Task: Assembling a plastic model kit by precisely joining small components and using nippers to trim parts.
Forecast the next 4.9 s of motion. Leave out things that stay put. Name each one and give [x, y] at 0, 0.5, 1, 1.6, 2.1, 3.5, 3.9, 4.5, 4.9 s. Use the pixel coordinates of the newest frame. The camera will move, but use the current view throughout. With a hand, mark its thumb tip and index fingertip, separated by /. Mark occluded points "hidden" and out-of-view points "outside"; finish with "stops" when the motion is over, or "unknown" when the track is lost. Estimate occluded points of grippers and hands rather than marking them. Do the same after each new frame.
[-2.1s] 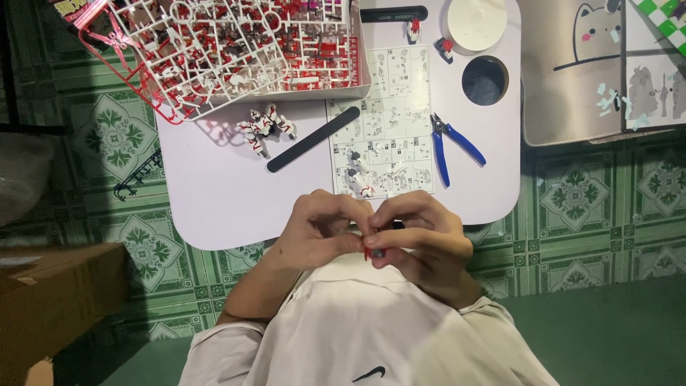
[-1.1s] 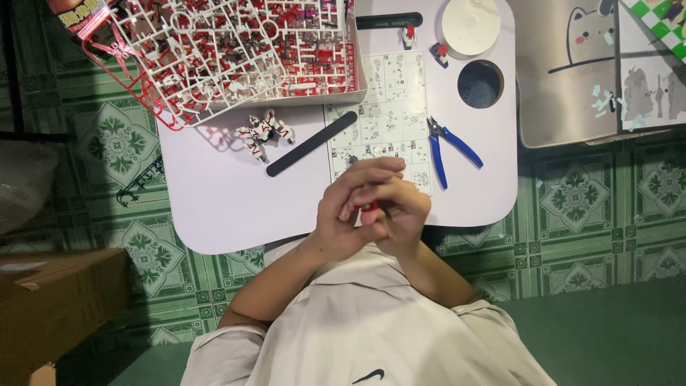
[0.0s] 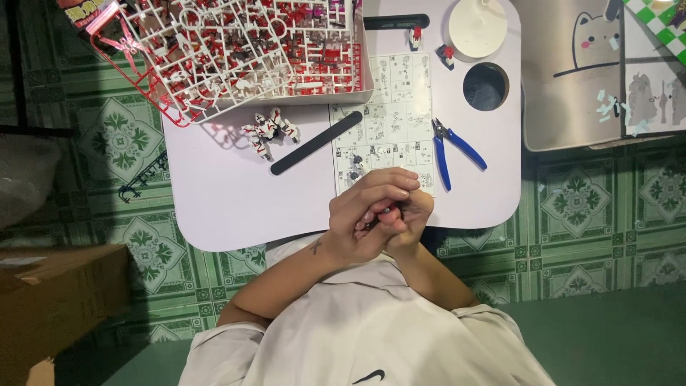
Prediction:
small red and gray model part: [382, 213] [377, 225] [367, 233] [366, 231] [370, 236] [374, 236] [390, 202] [372, 200] [370, 217]
left hand: [418, 218]/[408, 187] [400, 253]/[398, 185] [374, 269]/[402, 215] [367, 264]/[396, 216] [362, 261]/[392, 224] [367, 252]/[393, 228] [387, 216]/[384, 187] [372, 201]/[376, 191] [372, 224]/[375, 208]
right hand: [385, 223]/[370, 211] [363, 238]/[363, 217] [360, 229]/[361, 229] [356, 230]/[360, 224] [347, 231]/[350, 225] [354, 237]/[358, 229] [377, 204]/[386, 191] [379, 204]/[380, 203] [379, 213]/[377, 225]

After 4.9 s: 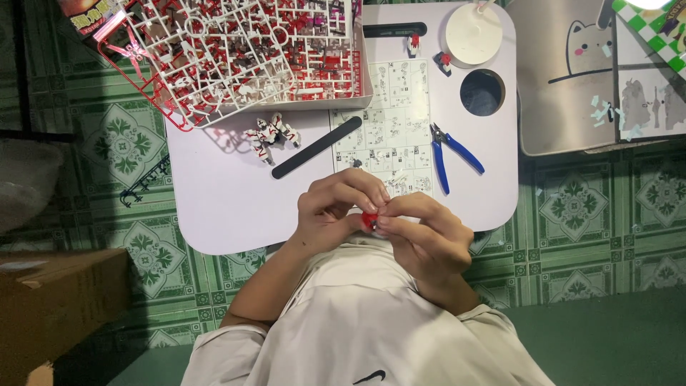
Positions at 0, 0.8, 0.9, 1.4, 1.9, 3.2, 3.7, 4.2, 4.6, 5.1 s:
small red and gray model part: [370, 220] [377, 247] [377, 246] [375, 243] [373, 233] [375, 229] [373, 230] [379, 243] [375, 251] [375, 254]
left hand: [371, 226]/[374, 211] [378, 257]/[385, 244] [380, 253]/[384, 244] [378, 245]/[381, 242] [375, 239]/[379, 215] [383, 238]/[382, 221] [378, 234]/[376, 222] [376, 239]/[370, 236] [373, 287]/[390, 212] [381, 291]/[402, 221]
right hand: [379, 216]/[376, 227] [396, 253]/[387, 263] [396, 250]/[386, 258] [398, 232]/[384, 250] [384, 242]/[382, 244] [388, 230]/[382, 238] [376, 227]/[384, 218] [368, 245]/[379, 234] [362, 255]/[368, 248] [355, 259]/[364, 251]

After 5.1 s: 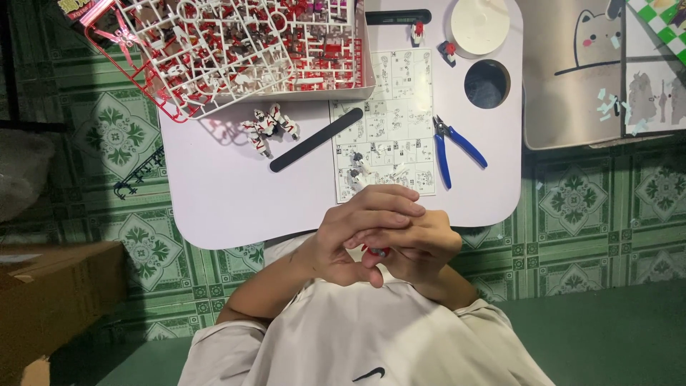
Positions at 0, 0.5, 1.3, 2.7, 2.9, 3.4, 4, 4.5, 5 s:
small red and gray model part: [376, 251] [379, 264] [381, 279] [396, 263] [391, 264] [384, 255] [385, 263] [387, 251] [383, 219]
left hand: [382, 290]/[405, 218] [387, 286]/[401, 250] [379, 297]/[405, 271] [390, 283]/[387, 255] [384, 263]/[385, 249] [385, 254]/[383, 243] [383, 257]/[385, 254] [386, 247]/[390, 238] [389, 230]/[388, 201]
right hand: [355, 256]/[364, 248] [366, 268]/[369, 242] [363, 276]/[367, 255] [385, 265]/[396, 255] [383, 260]/[390, 258] [387, 248]/[387, 250] [394, 255]/[396, 260] [387, 254]/[391, 244] [381, 219]/[389, 219]

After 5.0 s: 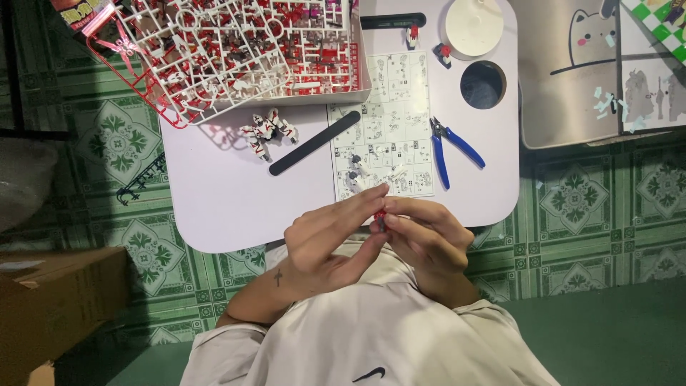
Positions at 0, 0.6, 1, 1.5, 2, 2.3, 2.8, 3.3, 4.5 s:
small red and gray model part: [379, 220] [382, 226] [383, 225] [381, 226] [378, 221] [378, 230] [376, 233] [376, 239] [367, 198]
left hand: [385, 230]/[383, 201] [384, 232]/[389, 209] [382, 225]/[385, 210] [371, 226]/[378, 207] [365, 218]/[370, 214] [372, 227]/[372, 221] [371, 231]/[372, 221] [370, 235]/[373, 233] [353, 200]/[368, 192]
right hand: [378, 220]/[386, 219] [376, 237]/[391, 235] [390, 224]/[383, 225] [377, 226]/[392, 224] [374, 222]/[382, 219] [372, 225]/[384, 226] [371, 229]/[380, 227] [374, 232]/[383, 237] [355, 197]/[359, 185]

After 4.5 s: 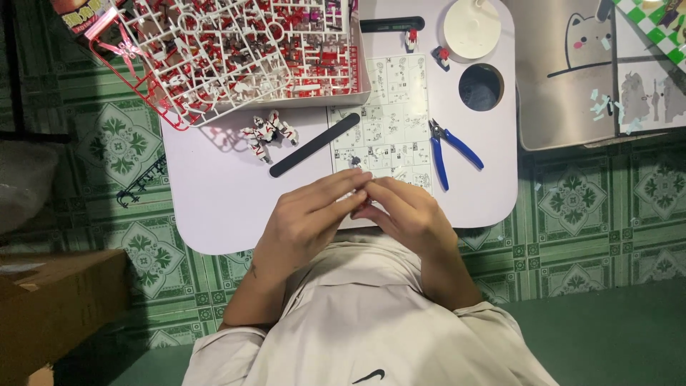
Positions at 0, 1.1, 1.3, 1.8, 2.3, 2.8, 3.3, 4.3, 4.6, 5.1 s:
small red and gray model part: [368, 199] [368, 199] [367, 206] [361, 225] [362, 220] [372, 219] [375, 219] [369, 196] [372, 212] [380, 247]
left hand: [354, 201]/[369, 193] [381, 221]/[391, 171] [374, 232]/[400, 181] [365, 259]/[391, 216] [360, 254]/[389, 210] [368, 248]/[394, 217] [366, 245]/[398, 220] [367, 201]/[367, 191] [367, 217]/[364, 209] [376, 251]/[367, 247]
right hand: [356, 198]/[360, 187] [356, 210]/[354, 187] [354, 216]/[352, 196] [345, 240]/[346, 209] [344, 231]/[346, 212] [356, 240]/[356, 210] [356, 230]/[363, 203] [357, 188]/[352, 179] [364, 212]/[367, 199] [374, 243]/[383, 240]

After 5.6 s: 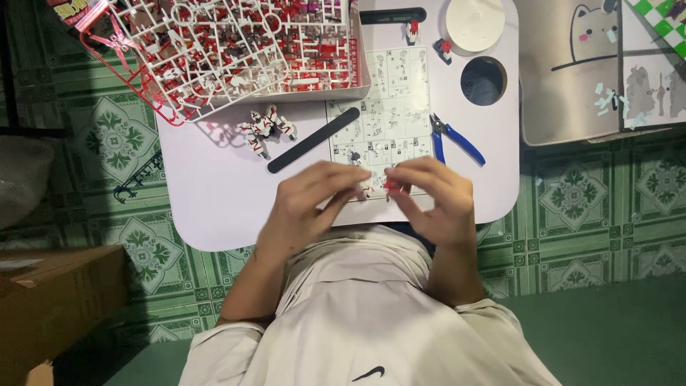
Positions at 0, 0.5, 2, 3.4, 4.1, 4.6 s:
small red and gray model part: [392, 186] [412, 174] [385, 175] [385, 181] [390, 188] [390, 190]
white and gray model limb: [356, 162] [358, 168] [357, 182] [362, 186] stops
left hand: [357, 188]/[366, 177] [358, 200]/[360, 187] [364, 177]/[378, 171] [379, 187]/[384, 176] [384, 194]/[386, 182] [387, 202]/[388, 180]
right hand: [385, 187]/[386, 173] [412, 176]/[410, 166] [384, 183]/[386, 164] [383, 183]/[386, 174] [388, 188]/[391, 180] [396, 193]/[397, 178]

